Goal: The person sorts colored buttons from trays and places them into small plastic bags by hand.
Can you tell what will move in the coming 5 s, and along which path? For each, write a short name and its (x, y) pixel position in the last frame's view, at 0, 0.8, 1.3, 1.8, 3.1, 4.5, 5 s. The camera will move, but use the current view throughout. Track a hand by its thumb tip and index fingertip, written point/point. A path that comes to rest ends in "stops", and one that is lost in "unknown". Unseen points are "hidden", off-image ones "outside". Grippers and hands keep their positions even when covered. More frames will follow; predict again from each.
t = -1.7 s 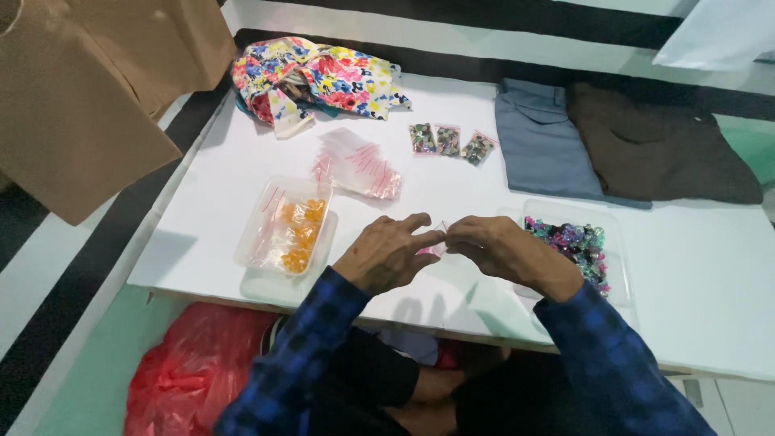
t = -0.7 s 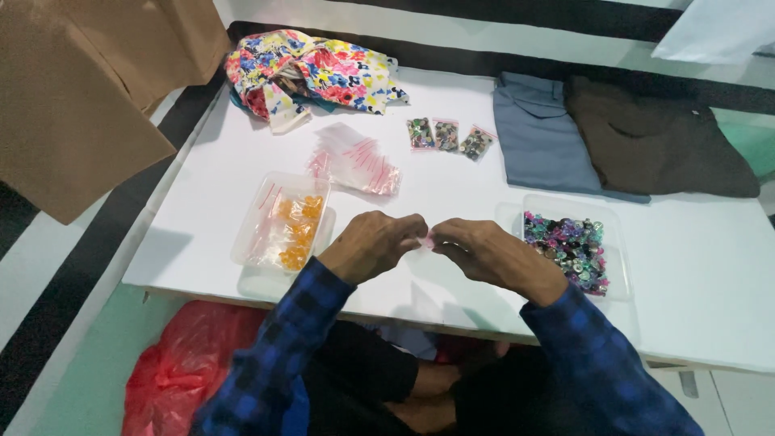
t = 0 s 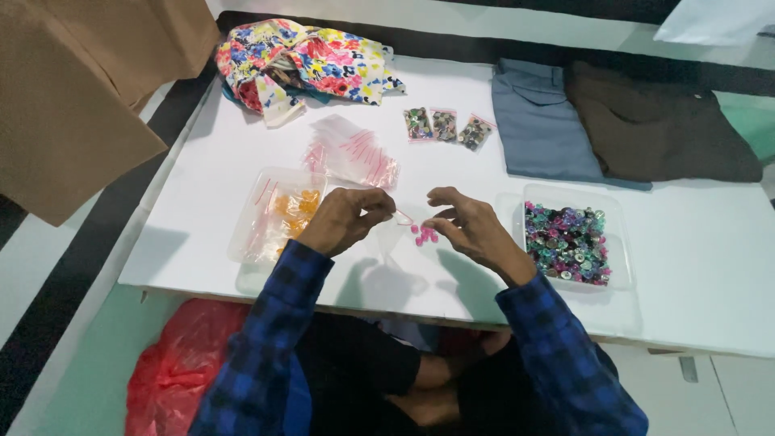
bunch of pink buttons: (424, 235) (424, 235) (423, 233) (419, 234) (408, 241) (394, 236) (388, 238)
right hand: (427, 220)/(428, 198) (439, 234)/(432, 226) (432, 231)/(425, 222) (430, 237)/(423, 223) (419, 221)/(411, 203) (416, 239)/(410, 233) (416, 211)/(415, 201)

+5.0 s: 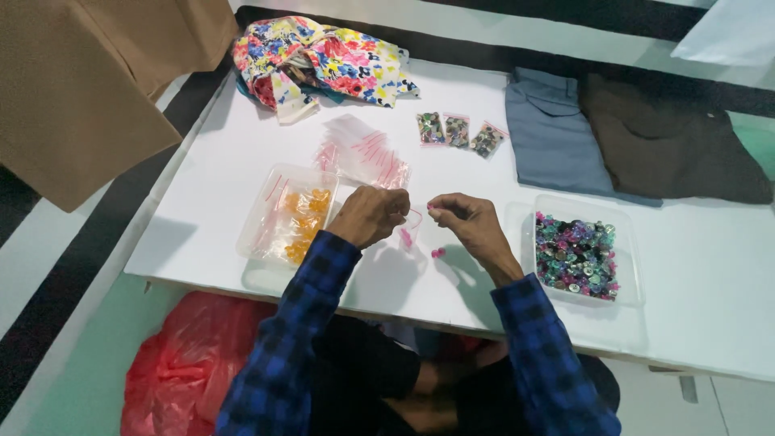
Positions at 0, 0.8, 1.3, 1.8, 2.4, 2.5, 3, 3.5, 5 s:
small clear zip bag: (407, 230) (415, 233) (410, 230) (414, 232) (417, 224) (418, 228) (423, 231) (425, 237) (419, 232)
bunch of pink buttons: (406, 239) (416, 243) (410, 239) (414, 241) (416, 240) (417, 240) (421, 242) (424, 249) (421, 249)
left hand: (402, 219)/(403, 212) (411, 218)/(410, 212) (403, 219)/(403, 210) (409, 221)/(409, 213) (408, 219)/(410, 210) (412, 219)/(412, 211) (424, 221)/(416, 211) (427, 221)/(427, 219) (439, 240)/(433, 228)
right hand: (431, 213)/(429, 203) (427, 218)/(421, 197) (435, 254)/(426, 244) (426, 214)/(425, 203) (406, 232)/(435, 193) (419, 230)/(437, 194) (433, 229)/(447, 184) (439, 219)/(433, 215) (434, 213)/(428, 211)

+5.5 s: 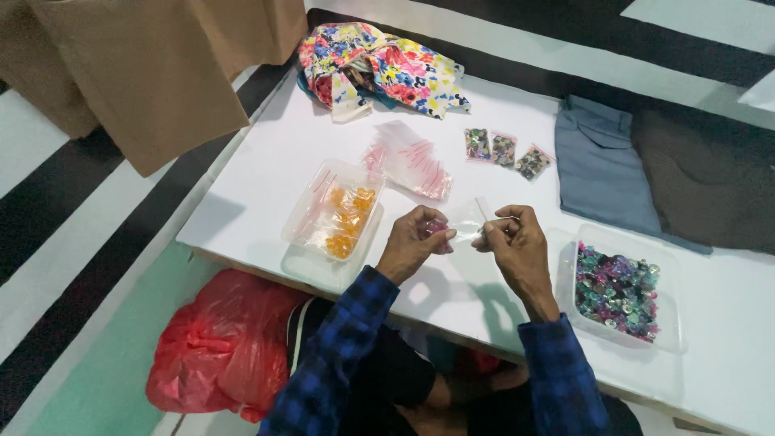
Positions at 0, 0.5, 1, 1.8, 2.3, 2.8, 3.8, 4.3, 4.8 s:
small clear zip bag: (461, 225) (377, 202) (330, 230) hidden hidden hidden (326, 244) stops
bunch of pink buttons: (436, 229) (359, 199) (313, 222) hidden hidden hidden (316, 237) stops
left hand: (455, 234)/(446, 221) (373, 209)/(357, 178) (319, 230)/(319, 213) (324, 239)/(326, 233) (321, 242)/(328, 232) (320, 253)/(333, 228) (592, 274)/(613, 263) (586, 266)/(611, 247) (586, 270)/(619, 245)
right hand: (489, 226)/(497, 215) (407, 222)/(401, 187) (333, 255)/(339, 249) (342, 269)/(339, 250) (348, 266)/(341, 251) (352, 270)/(339, 244) (631, 269)/(619, 255) (607, 265)/(598, 248) (624, 262)/(607, 257)

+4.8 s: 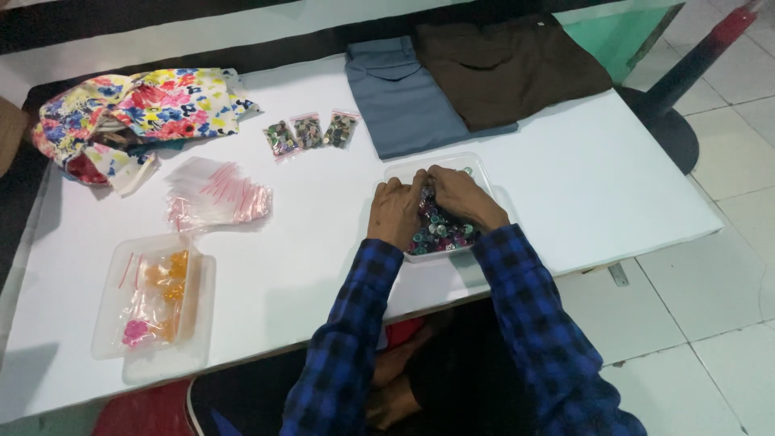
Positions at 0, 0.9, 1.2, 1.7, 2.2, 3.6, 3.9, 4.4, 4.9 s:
left hand: (410, 208)/(421, 172) (421, 196)/(423, 192) (415, 201)/(423, 186) (410, 202)/(421, 187) (424, 202)/(431, 191) (405, 190)/(409, 177) (401, 195)/(409, 187) (420, 198)/(419, 176) (426, 188)/(427, 181)
right hand: (438, 182)/(429, 183) (437, 168)/(434, 168) (437, 187)/(425, 172) (442, 196)/(436, 193) (434, 197)/(424, 197) (410, 210)/(413, 204) (421, 187)/(418, 188) (426, 178)/(424, 184) (421, 180)/(421, 183)

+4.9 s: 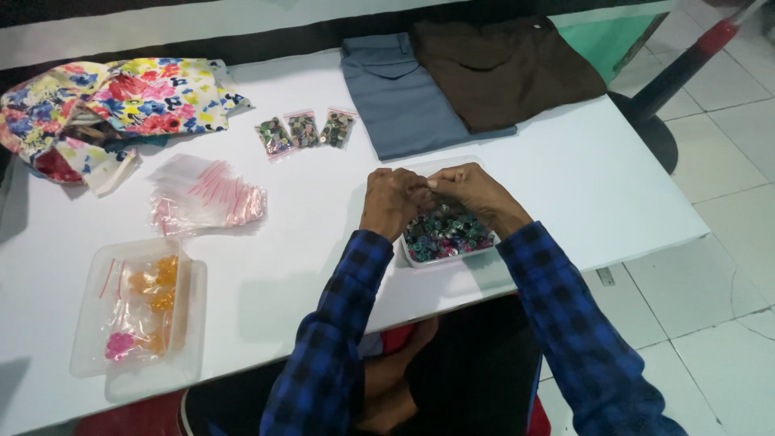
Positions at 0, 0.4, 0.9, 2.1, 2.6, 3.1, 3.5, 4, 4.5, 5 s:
bunch of pink buttons: hidden hidden hidden hidden (431, 187) (433, 187) (415, 186) (308, 249) (316, 261) (318, 259)
left hand: (427, 191)/(427, 184) (414, 190)/(412, 184) (407, 189)/(412, 182) (419, 190)/(420, 190) (428, 192)/(433, 179) (427, 191)/(432, 179) (415, 193)/(421, 178) (314, 255)/(309, 245) (317, 270)/(312, 254) (314, 274)/(308, 253)
right hand: (424, 184)/(422, 186) (437, 186)/(432, 181) (440, 195)/(437, 187) (437, 187)/(435, 181) (433, 186)/(426, 180) (445, 163)/(431, 179) (420, 189)/(415, 177) (310, 249)/(308, 242) (316, 269)/(311, 248) (321, 271)/(318, 242)

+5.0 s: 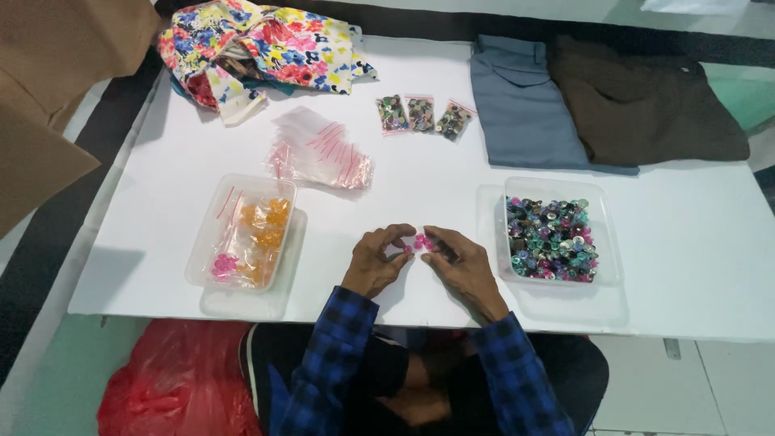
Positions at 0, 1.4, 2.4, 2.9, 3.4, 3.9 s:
left hand: (413, 257)/(414, 235) (414, 255)/(417, 234) (516, 208)/(534, 195) (528, 207)/(532, 193) (554, 222)/(559, 206) (546, 217)/(556, 207)
right hand: (424, 256)/(427, 227) (422, 254)/(423, 232) (538, 205)/(530, 198) (562, 214)/(559, 206) (572, 217)/(573, 205) (571, 218)/(559, 191)

